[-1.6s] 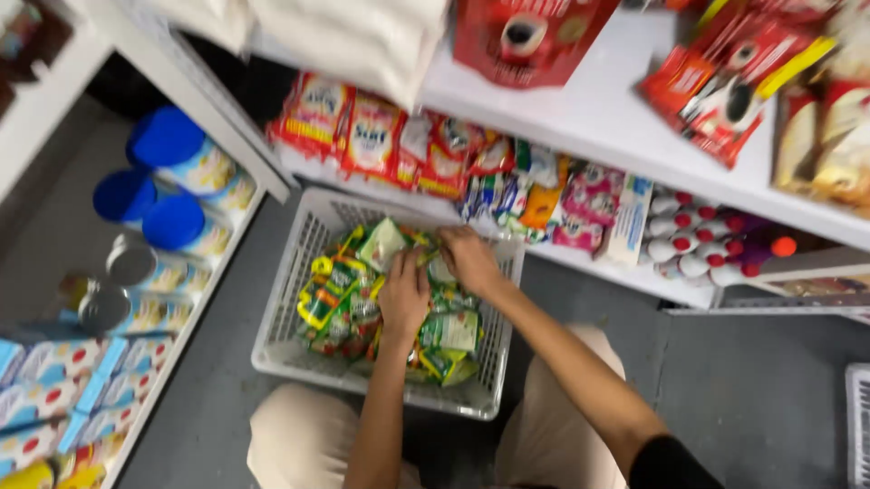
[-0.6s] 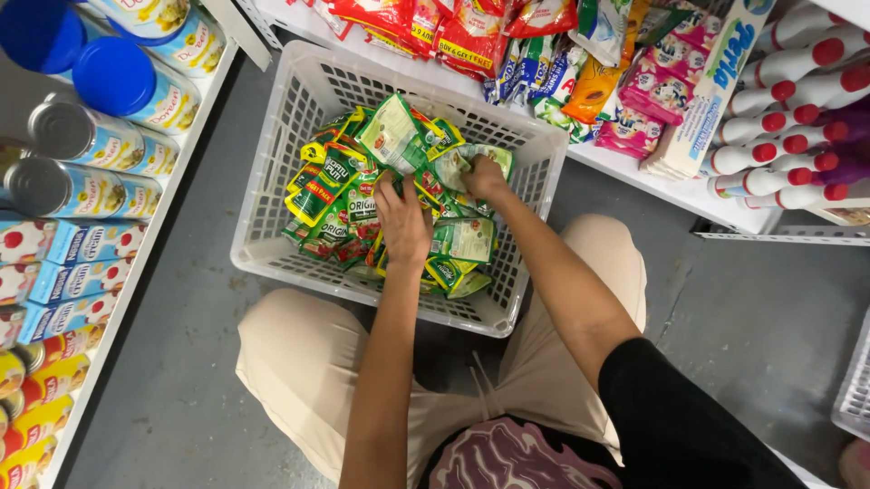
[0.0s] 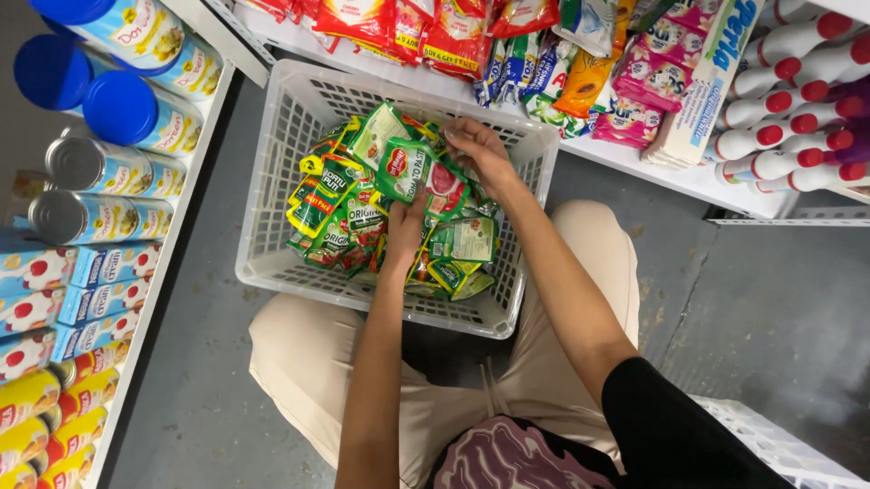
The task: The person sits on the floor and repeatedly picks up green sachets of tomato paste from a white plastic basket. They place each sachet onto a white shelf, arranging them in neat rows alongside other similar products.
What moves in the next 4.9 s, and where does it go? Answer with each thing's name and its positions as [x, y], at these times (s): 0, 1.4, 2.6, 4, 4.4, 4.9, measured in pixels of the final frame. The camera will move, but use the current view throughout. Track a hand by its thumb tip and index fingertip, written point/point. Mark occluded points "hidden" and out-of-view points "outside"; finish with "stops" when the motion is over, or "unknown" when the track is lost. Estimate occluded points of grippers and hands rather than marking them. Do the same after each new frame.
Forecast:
green tomato paste pouch: [423, 177] [410, 166] [450, 205] [790, 79] hidden hidden
left hand: [420, 197]/[414, 214] [385, 178]/[404, 173] [427, 196]/[427, 188] [569, 166]/[584, 121] unknown
right hand: [446, 138]/[437, 139] [444, 193]/[445, 196] [472, 189]/[477, 198] [814, 114]/[774, 119] unknown

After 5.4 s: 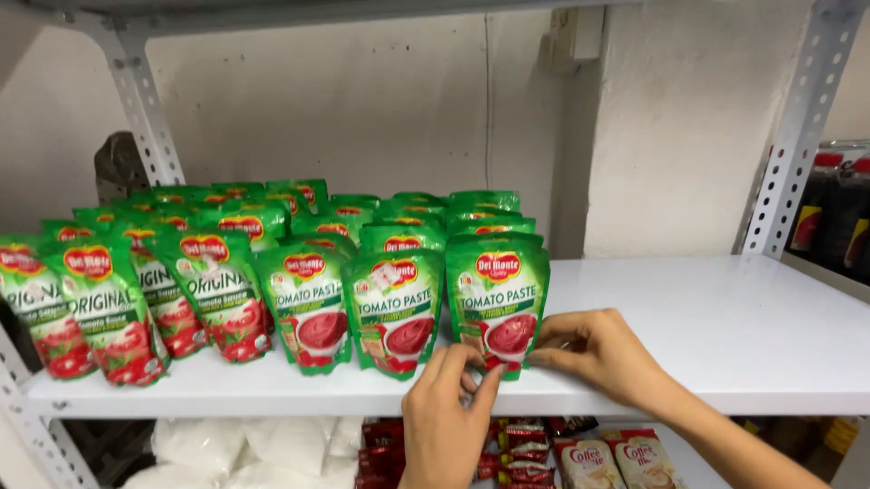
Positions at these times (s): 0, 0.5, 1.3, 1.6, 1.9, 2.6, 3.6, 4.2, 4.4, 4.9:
green tomato paste pouch: [498, 302] [493, 307] [485, 319] [489, 345] [489, 345] hidden hidden hidden hidden hidden
left hand: [500, 369]/[478, 360] [499, 372]/[483, 367] [483, 367]/[466, 369] [469, 369]/[450, 369] outside outside outside outside outside outside
right hand: [534, 361]/[524, 343] [531, 358]/[527, 337] [512, 359]/[538, 299] [519, 357]/[557, 326] outside outside outside outside outside outside

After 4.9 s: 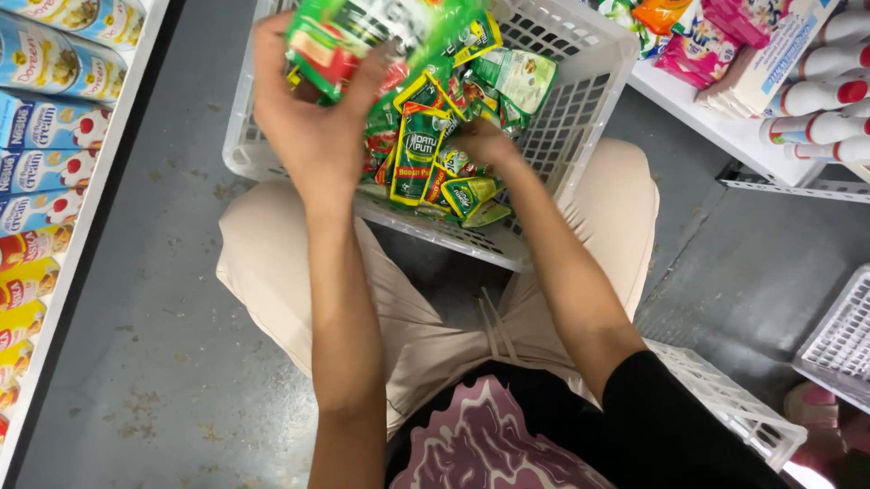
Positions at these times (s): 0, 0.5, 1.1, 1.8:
green Original tomato sauce pouch: [374, 34] [317, 44] [314, 36] [300, 38]
green and yellow Datu Puti sachet: hidden hidden [503, 77] [494, 95]
left hand: [394, 59]/[338, 25] [298, 51]/[298, 36] [297, 60]/[316, 48] [289, 64]/[307, 48]
right hand: [447, 145]/[458, 138] [445, 158]/[450, 140] [474, 143]/[511, 102] [530, 72]/[526, 56]

